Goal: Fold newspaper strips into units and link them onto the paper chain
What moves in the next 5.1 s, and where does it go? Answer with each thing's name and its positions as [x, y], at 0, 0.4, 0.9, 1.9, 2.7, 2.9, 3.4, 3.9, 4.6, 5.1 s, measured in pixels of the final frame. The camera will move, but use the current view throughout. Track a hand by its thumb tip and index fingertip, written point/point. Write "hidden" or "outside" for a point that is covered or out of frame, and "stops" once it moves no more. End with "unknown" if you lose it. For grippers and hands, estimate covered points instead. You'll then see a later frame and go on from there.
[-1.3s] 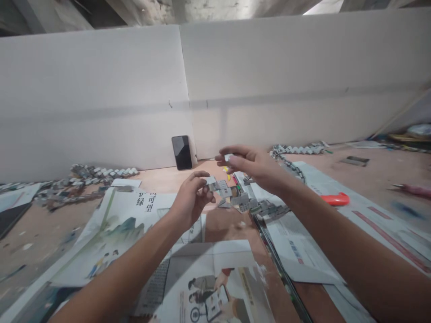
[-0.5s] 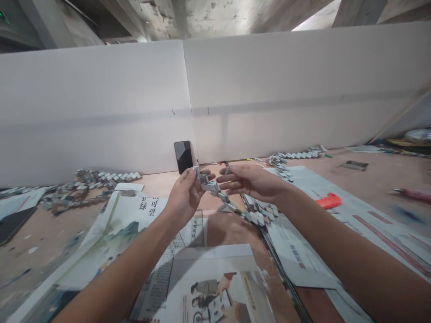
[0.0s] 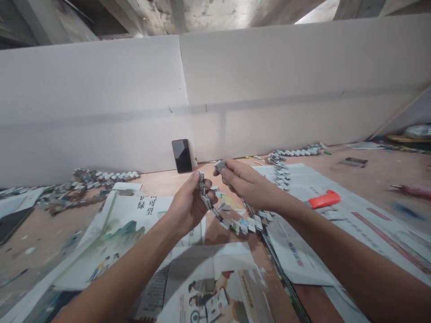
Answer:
zigzag folded paper chain: [249, 225] [249, 229] [248, 231] [246, 229] [242, 226] [242, 226] [243, 226] [246, 236] [250, 235] [252, 238]
small folded newspaper unit: [220, 166] [215, 177] [215, 180] [214, 177] [220, 172] [224, 167] [221, 169] [220, 170] [211, 183] [211, 185]
left hand: [200, 172]/[204, 177] [198, 169]/[209, 179] [202, 176]/[207, 182] [207, 176]/[206, 180] [209, 183]/[204, 178] [209, 182]/[202, 180] [207, 183]/[198, 181] [208, 189]/[202, 186] [204, 180]/[204, 185] [208, 183]/[210, 186]
right hand: [221, 169]/[223, 181] [217, 181]/[211, 174] [220, 183]/[210, 180] [224, 181]/[220, 169] [225, 176]/[225, 163] [228, 172]/[231, 157] [226, 173]/[228, 159] [225, 175]/[227, 160] [218, 187]/[212, 171] [220, 190]/[212, 169]

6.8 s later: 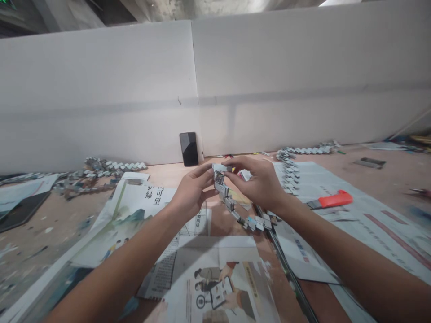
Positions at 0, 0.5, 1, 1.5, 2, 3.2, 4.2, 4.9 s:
zigzag folded paper chain: [256, 223] [254, 226] [255, 227] [254, 231] [257, 233] stops
small folded newspaper unit: [220, 168] [224, 169] [223, 170] [218, 174] [217, 178] [216, 177] [215, 181] [217, 183]
left hand: [217, 170]/[218, 167] [221, 173]/[220, 172] [224, 177]/[222, 174] [217, 173]/[220, 178] [223, 175]/[221, 181] [215, 173]/[220, 176] [217, 177]/[219, 182] [218, 174]/[222, 181]
right hand: [228, 173]/[224, 166] [226, 173]/[225, 166] [227, 175]/[225, 168] [225, 180]/[223, 176] [227, 183]/[219, 181] [227, 181]/[219, 181] [228, 182]/[217, 180] [228, 182]/[220, 184]

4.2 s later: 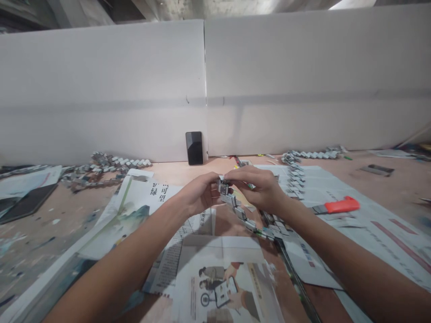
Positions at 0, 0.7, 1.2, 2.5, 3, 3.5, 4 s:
zigzag folded paper chain: [265, 232] [266, 232] [264, 230] [264, 232] [260, 225] [260, 218] [259, 214]
small folded newspaper unit: [223, 181] [225, 183] [222, 180] [226, 177] [223, 169] [227, 169] [229, 167]
left hand: [224, 177]/[226, 182] [226, 174]/[229, 182] [223, 177]/[225, 181] [224, 176]/[228, 180] [225, 173]/[226, 170] [225, 170]/[222, 167] [223, 170]/[224, 164]
right hand: [236, 182]/[225, 180] [236, 182]/[228, 184] [236, 181]/[227, 183] [237, 176]/[233, 181] [236, 176]/[227, 173] [243, 161]/[239, 156] [238, 163]/[233, 173]

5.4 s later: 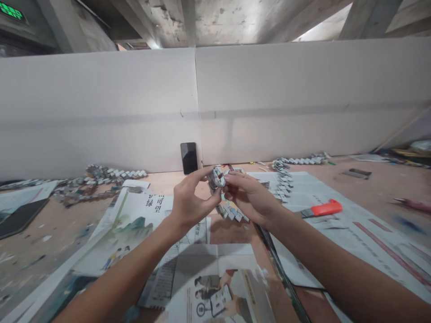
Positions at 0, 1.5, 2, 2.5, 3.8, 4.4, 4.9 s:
left hand: [217, 187]/[216, 169] [220, 189]/[223, 172] [220, 188]/[222, 171] [221, 189]/[225, 173] [219, 187]/[223, 172] [217, 179]/[215, 165] [220, 180]/[221, 176]
right hand: [225, 178]/[224, 181] [228, 178]/[223, 180] [228, 176]/[224, 177] [228, 177]/[223, 179] [226, 183]/[228, 190] [228, 175]/[225, 179] [228, 178]/[224, 178]

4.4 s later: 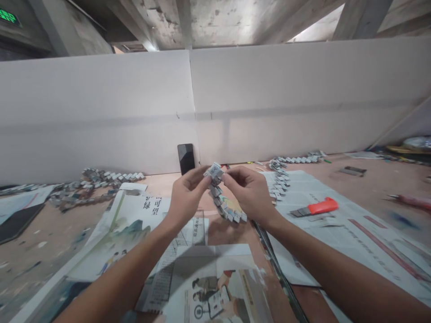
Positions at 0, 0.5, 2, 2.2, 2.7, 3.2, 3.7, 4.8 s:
zigzag folded paper chain: [239, 216] [241, 219] [236, 204] [237, 203] [244, 195] [238, 205] [226, 212] [228, 205]
small folded newspaper unit: [215, 171] [217, 176] [222, 180] [225, 186] [220, 201] [216, 183] [211, 182] [215, 182]
left hand: [213, 181]/[211, 167] [215, 181]/[217, 178] [213, 188]/[220, 174] [218, 192]/[227, 183] [215, 211]/[216, 205] [213, 183]/[207, 183] [212, 183]/[204, 184] [210, 182]/[215, 184]
right hand: [223, 176]/[221, 180] [224, 179]/[220, 180] [227, 185]/[223, 182] [235, 182]/[229, 183] [233, 195]/[227, 198] [227, 190]/[225, 190] [223, 187]/[221, 191] [222, 186]/[218, 183]

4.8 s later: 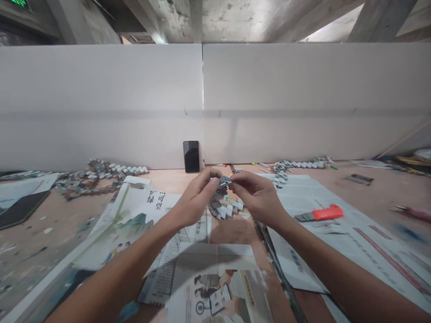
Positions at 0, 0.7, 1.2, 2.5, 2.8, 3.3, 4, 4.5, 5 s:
zigzag folded paper chain: [236, 205] [235, 206] [265, 189] [261, 207] stops
small folded newspaper unit: [224, 181] [225, 195] [220, 212] [218, 251] [217, 255] [220, 245] [218, 234] [212, 236] [211, 228]
left hand: [220, 181]/[224, 183] [218, 204]/[235, 194] [217, 220]/[222, 214] [212, 252]/[217, 244] [218, 256]/[221, 253] [215, 250]/[220, 238] [208, 249]/[221, 231] [211, 244]/[215, 228] [208, 233]/[218, 217]
right hand: [230, 186]/[227, 183] [231, 194]/[225, 195] [227, 211]/[223, 211] [232, 247]/[222, 250] [232, 252]/[221, 257] [230, 245]/[222, 248] [227, 238]/[224, 231] [225, 238]/[225, 233] [215, 247]/[217, 220]

